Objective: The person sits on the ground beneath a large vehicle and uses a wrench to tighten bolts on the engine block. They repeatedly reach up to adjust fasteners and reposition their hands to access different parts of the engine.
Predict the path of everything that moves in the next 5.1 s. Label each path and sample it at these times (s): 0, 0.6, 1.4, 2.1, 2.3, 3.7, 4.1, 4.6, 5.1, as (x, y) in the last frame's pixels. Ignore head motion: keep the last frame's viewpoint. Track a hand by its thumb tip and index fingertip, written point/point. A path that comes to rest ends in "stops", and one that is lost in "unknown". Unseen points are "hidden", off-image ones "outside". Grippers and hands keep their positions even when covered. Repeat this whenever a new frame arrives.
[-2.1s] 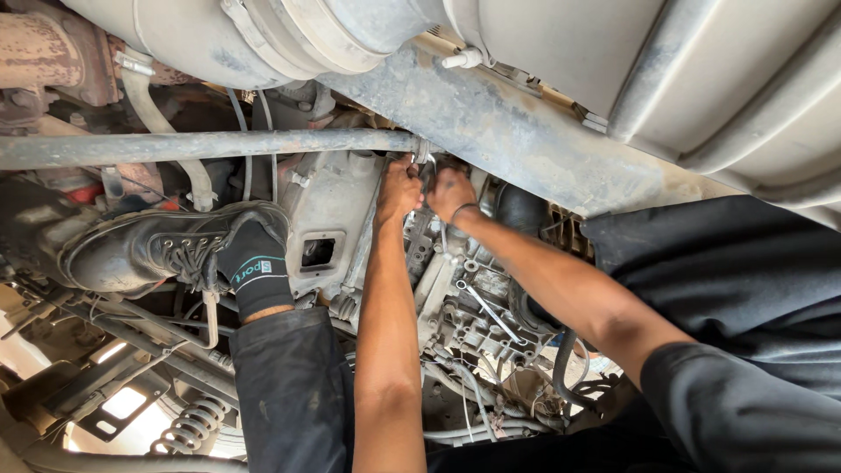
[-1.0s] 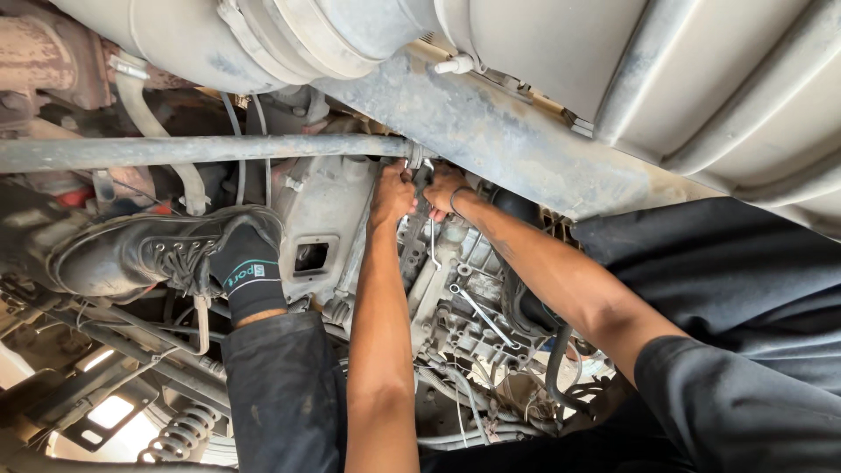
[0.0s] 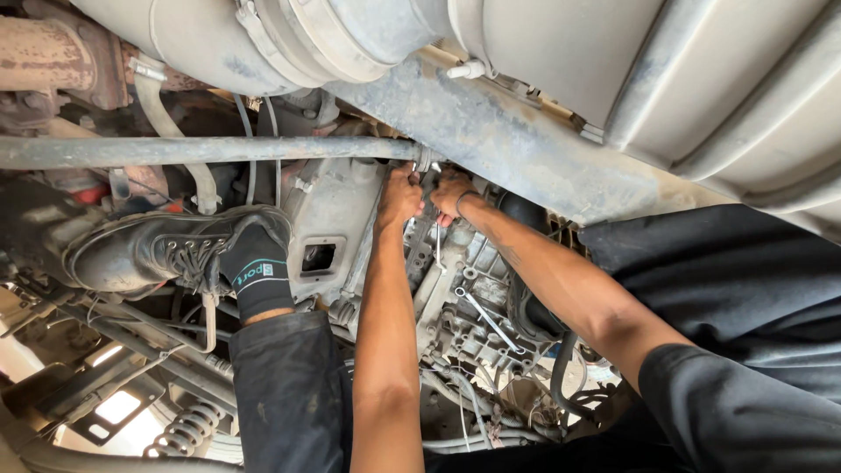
silver combination wrench: (438, 226) (448, 213) (463, 194) (439, 225) (449, 215) (433, 225) (448, 215) (435, 225) (459, 191)
right hand: (428, 187)/(435, 193) (425, 174)/(435, 182) (422, 170)/(426, 187) (427, 188)/(438, 191) (430, 181)/(432, 195) (419, 194)/(436, 172) (429, 179)/(423, 192) (423, 199)/(428, 200) (427, 168)/(423, 183)

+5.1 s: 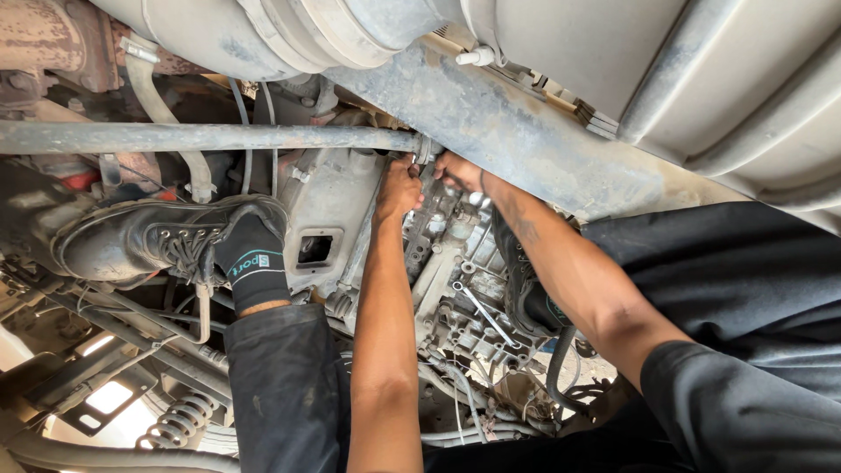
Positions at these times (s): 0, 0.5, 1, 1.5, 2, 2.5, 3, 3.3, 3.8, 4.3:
silver combination wrench: (459, 184) (434, 215) (463, 178) (436, 218) (462, 186) (439, 217) (438, 216) (462, 180) (438, 217) (462, 183)
right hand: (426, 160)/(422, 175) (422, 189)/(429, 198) (428, 160)/(428, 174) (420, 188)/(424, 195) (433, 167)/(437, 178) (418, 180)/(435, 162) (428, 182)/(430, 194) (428, 155)/(428, 175) (429, 176)/(439, 175) (425, 160)/(424, 170)

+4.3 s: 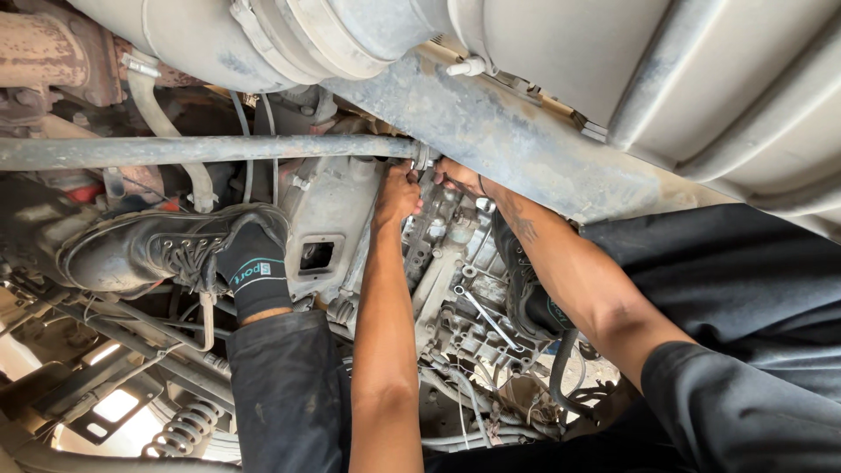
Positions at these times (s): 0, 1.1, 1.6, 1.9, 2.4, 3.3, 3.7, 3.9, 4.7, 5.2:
silver combination wrench: (461, 188) (458, 200) (446, 217) (462, 190) (437, 223) (443, 314) (475, 312) (487, 313) (498, 315) (498, 314)
shorter silver combination wrench: (409, 194) (409, 194) (409, 195) (410, 193) (410, 194) (423, 280) (458, 308) (468, 305) (479, 301) (476, 294)
left hand: (415, 182)/(419, 168) (416, 181)/(415, 161) (415, 179)/(415, 158) (415, 183)/(418, 162) (418, 178)/(420, 160) (419, 241)/(418, 243) (456, 276)/(446, 267) (481, 275)/(474, 272) (482, 275)/(469, 280) (392, 137)/(385, 136)
right hand: (424, 165)/(423, 176) (427, 173)/(431, 185) (430, 184)/(433, 191) (425, 170)/(425, 183) (432, 192)/(441, 200) (432, 283)/(422, 286) (447, 263)/(459, 268) (447, 243)/(462, 252) (448, 154)/(428, 159) (430, 153)/(417, 151)

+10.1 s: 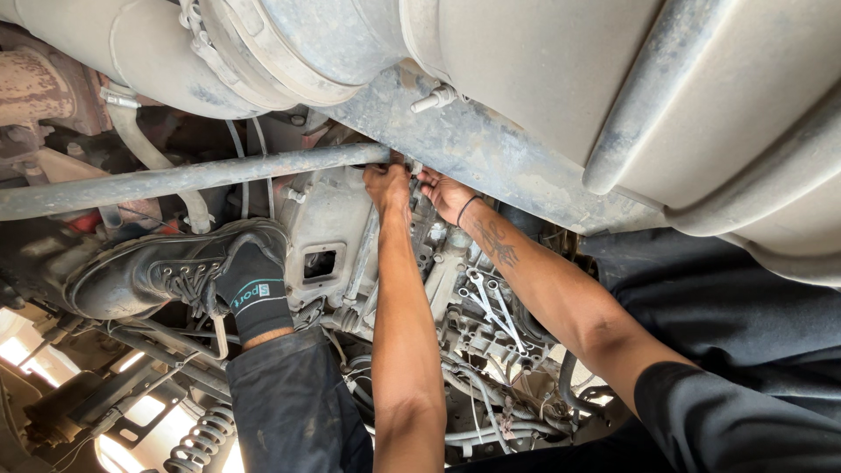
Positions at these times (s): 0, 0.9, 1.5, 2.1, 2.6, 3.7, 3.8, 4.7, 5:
right hand: (422, 148)/(412, 153) (422, 148)/(411, 154) (415, 143)/(413, 147) (418, 152)/(419, 147) (428, 148)/(424, 144) (416, 156)/(418, 150) (420, 156)/(423, 147) (431, 153)/(425, 161) (435, 148)/(433, 162)

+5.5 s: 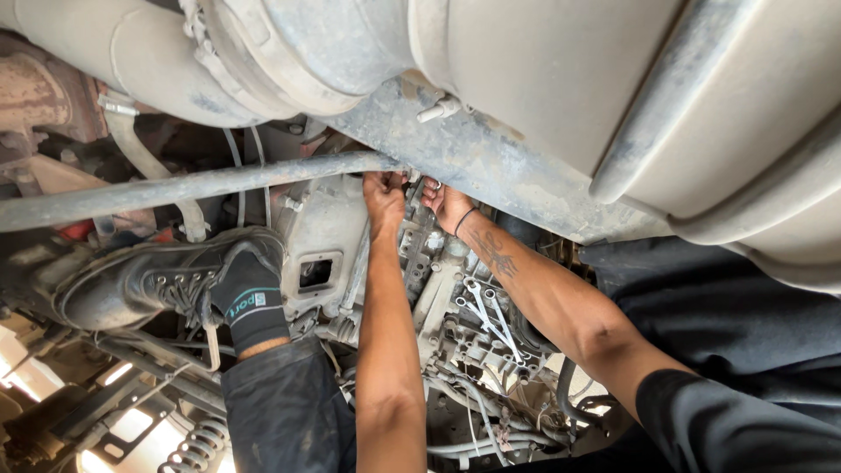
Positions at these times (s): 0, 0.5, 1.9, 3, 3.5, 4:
small steel bolt: hidden hidden (387, 265) (464, 315) (463, 323) (473, 328)
small steel nut: (438, 192) (439, 192) (416, 227) (458, 378) (460, 374) (469, 376)
left hand: (400, 164)/(390, 151) (405, 168)/(392, 153) (380, 278)/(369, 261) (466, 279)/(461, 257) (465, 294)/(461, 269) (470, 300)/(467, 272)
right hand: (433, 156)/(430, 169) (433, 159)/(430, 170) (425, 220)/(398, 222) (475, 373)/(407, 369) (473, 374)/(413, 364) (477, 376)/(422, 362)

